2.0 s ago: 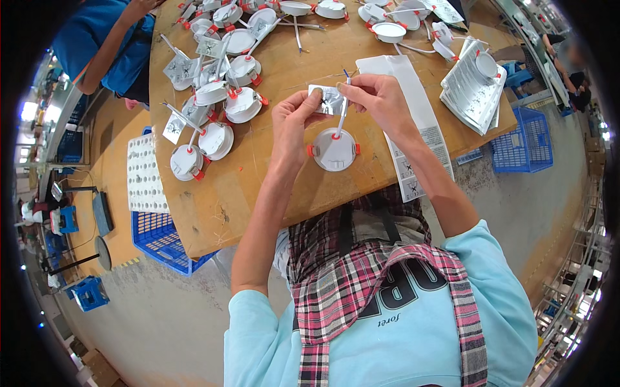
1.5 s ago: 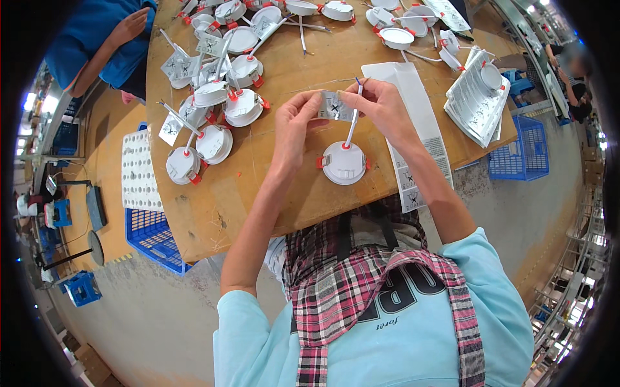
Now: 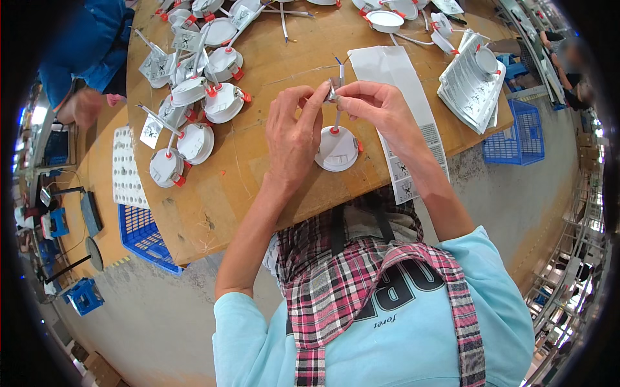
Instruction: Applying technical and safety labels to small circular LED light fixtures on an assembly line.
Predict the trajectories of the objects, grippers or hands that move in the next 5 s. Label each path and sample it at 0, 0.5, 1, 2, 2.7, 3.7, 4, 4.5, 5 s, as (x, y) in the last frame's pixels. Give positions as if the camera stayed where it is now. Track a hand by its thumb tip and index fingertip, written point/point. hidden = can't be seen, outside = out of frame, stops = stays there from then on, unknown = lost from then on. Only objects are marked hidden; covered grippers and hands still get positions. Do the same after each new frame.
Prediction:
left hand: (317, 111)/(328, 84) (316, 104)/(323, 85) (316, 110)/(325, 86) (315, 109)/(329, 87) (320, 104)/(320, 91) (318, 105)/(321, 101) (316, 111)/(325, 94) (319, 111)/(329, 93) (320, 103)/(323, 91)

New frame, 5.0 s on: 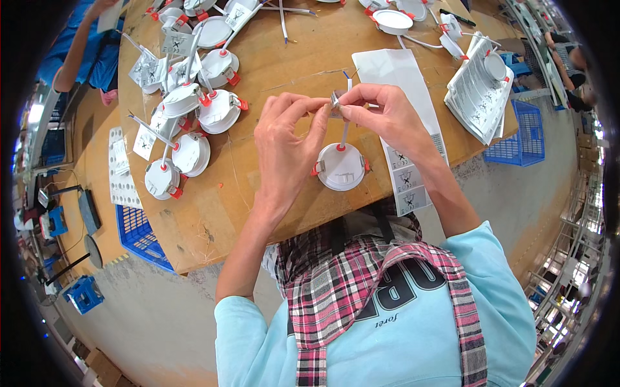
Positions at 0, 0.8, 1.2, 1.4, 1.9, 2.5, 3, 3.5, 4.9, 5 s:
round white LED fixture with red clips and cable: (341, 166) (343, 169) (346, 169) (347, 169) (344, 167) (344, 167) (345, 166) (344, 168) (356, 175) (358, 174)
silver printed safety label: (334, 104) (327, 123) (320, 129) (324, 126) (323, 113) (316, 119) (317, 116) (315, 120) (341, 130) (342, 133)
left hand: (322, 114)/(325, 101) (331, 115)/(330, 106) (324, 125)/(320, 114) (323, 121)/(322, 109) (308, 110)/(308, 105) (305, 115)/(302, 113) (307, 118)/(306, 112) (302, 119)/(302, 113) (343, 117)/(341, 108) (344, 118)/(341, 109)
right hand: (345, 111)/(339, 109) (345, 118)/(340, 115) (339, 122)/(330, 120) (339, 118)/(333, 119) (336, 116)/(332, 117) (324, 115)/(324, 112) (327, 114)/(324, 111) (326, 115)/(327, 113) (361, 117)/(361, 119) (361, 117)/(362, 119)

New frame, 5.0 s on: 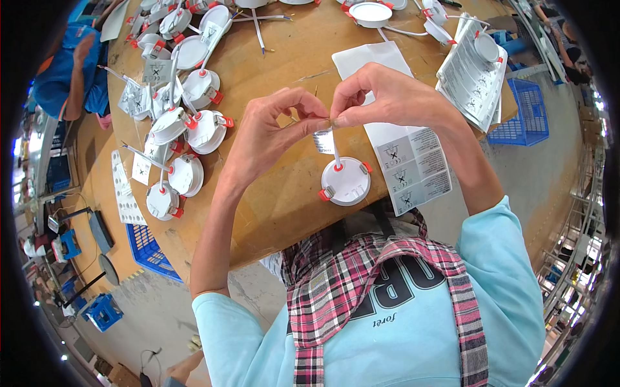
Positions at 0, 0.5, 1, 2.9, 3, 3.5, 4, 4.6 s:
round white LED fixture with red clips and cable: (345, 181) (347, 182) (347, 177) (337, 169) (334, 166) (338, 173) (340, 169) (332, 162)
silver printed safety label: (325, 140) (323, 143) (327, 125) (311, 120) (306, 117) (319, 123) (324, 117) (310, 112)
left hand: (325, 126)/(321, 117) (320, 131)/(316, 120) (310, 125)/(302, 115) (296, 119)/(290, 120) (293, 116)/(291, 119) (308, 114)/(309, 117) (313, 110)/(315, 115) (287, 114)/(297, 119)
right hand: (341, 122)/(345, 124) (338, 127)/(341, 128) (346, 112)/(343, 115) (311, 113)/(313, 116) (311, 112)/(313, 115) (312, 116)/(320, 125) (326, 117)/(338, 124) (319, 112)/(320, 120)

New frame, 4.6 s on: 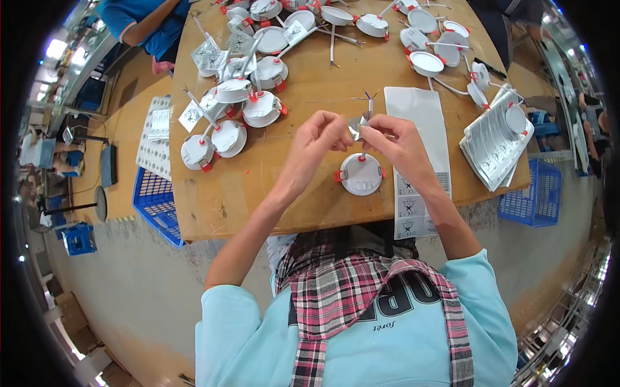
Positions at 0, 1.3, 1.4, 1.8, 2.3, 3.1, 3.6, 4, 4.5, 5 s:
round white LED fixture with red clips and cable: (360, 174) (359, 174) (357, 174) (354, 183) (361, 183) (345, 164) (348, 154) (352, 168) stops
silver printed safety label: (356, 128) (362, 130) (363, 137) (369, 138) (382, 140) (354, 112) (373, 110) (369, 121) (365, 116) (369, 119)
left hand: (339, 122)/(344, 130) (356, 134)/(359, 145) (354, 137)/(352, 149) (344, 131)/(330, 143) (350, 129)/(340, 137) (333, 108)/(347, 102) (316, 110)/(327, 97) (361, 142)/(363, 136) stops
right hand: (364, 131)/(362, 138) (371, 142)/(369, 157) (376, 146)/(374, 160) (394, 151)/(395, 166) (412, 163)/(411, 175) (391, 94)/(387, 86) (374, 93)/(373, 99) (401, 83)/(374, 103) (389, 107)/(373, 107) (386, 119)/(374, 114)

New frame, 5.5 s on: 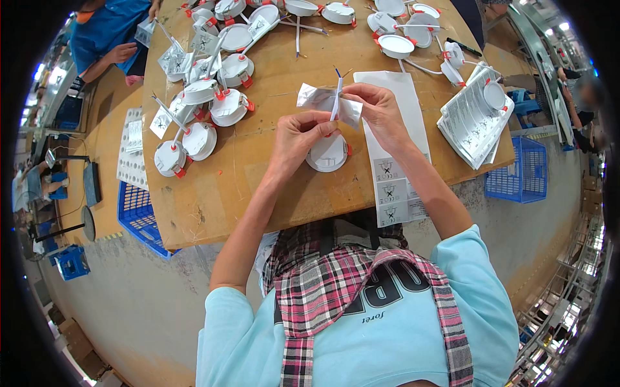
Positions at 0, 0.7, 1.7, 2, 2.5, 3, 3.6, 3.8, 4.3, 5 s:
round white LED fixture with red clips and cable: (327, 152) (327, 155) (327, 155) (326, 147) (333, 153) (336, 155) (339, 158) (338, 158) (338, 152) (333, 154)
left hand: (333, 124)/(336, 120) (334, 125)/(338, 120) (332, 125)/(335, 124) (303, 102)/(300, 97) (315, 86)/(321, 88) (318, 89)/(326, 90) (322, 91)/(330, 91) (324, 91)/(333, 92) (330, 90)/(337, 87) (307, 78)/(321, 84)
right hand: (346, 98)/(338, 94) (355, 85)/(345, 85) (343, 99)/(337, 97) (349, 96)/(344, 96) (349, 101)/(348, 105) (346, 95)/(344, 100) (343, 102)/(349, 102) (343, 101)/(350, 103) (349, 97)/(355, 101) (343, 92)/(343, 100)

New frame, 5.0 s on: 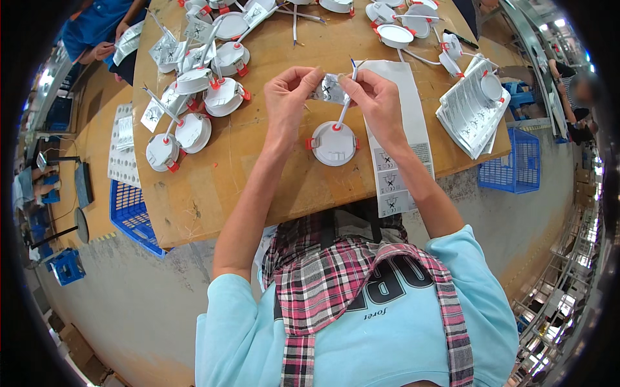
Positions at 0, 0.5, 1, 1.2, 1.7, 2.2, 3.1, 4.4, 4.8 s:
round white LED fixture with red clips and cable: (333, 143) (329, 141) (319, 137) (314, 101) (254, 77) stops
silver printed safety label: (330, 89) (330, 85) (321, 84) (312, 52) (241, 30) stops
round white LED fixture with red clips and cable: (395, 35) (395, 35) (395, 35) (395, 35) (395, 35) (391, 29) (320, 106) (301, 93) (301, 93)
left hand: (306, 65)/(320, 72) (317, 75)/(321, 78) (308, 76)/(311, 77) (308, 102)/(301, 79) (286, 93)/(294, 71) (373, 160)/(385, 140) (327, 117)/(314, 84) (348, 118)/(345, 116) (347, 111)/(345, 107)
right hand: (343, 80)/(343, 88) (346, 77)/(345, 85) (341, 77)/(341, 83) (325, 48)/(326, 53) (380, 55)/(378, 50) (389, 38)/(393, 26) (322, 81)/(332, 85) (371, 137)/(373, 133) (361, 132)/(366, 127)

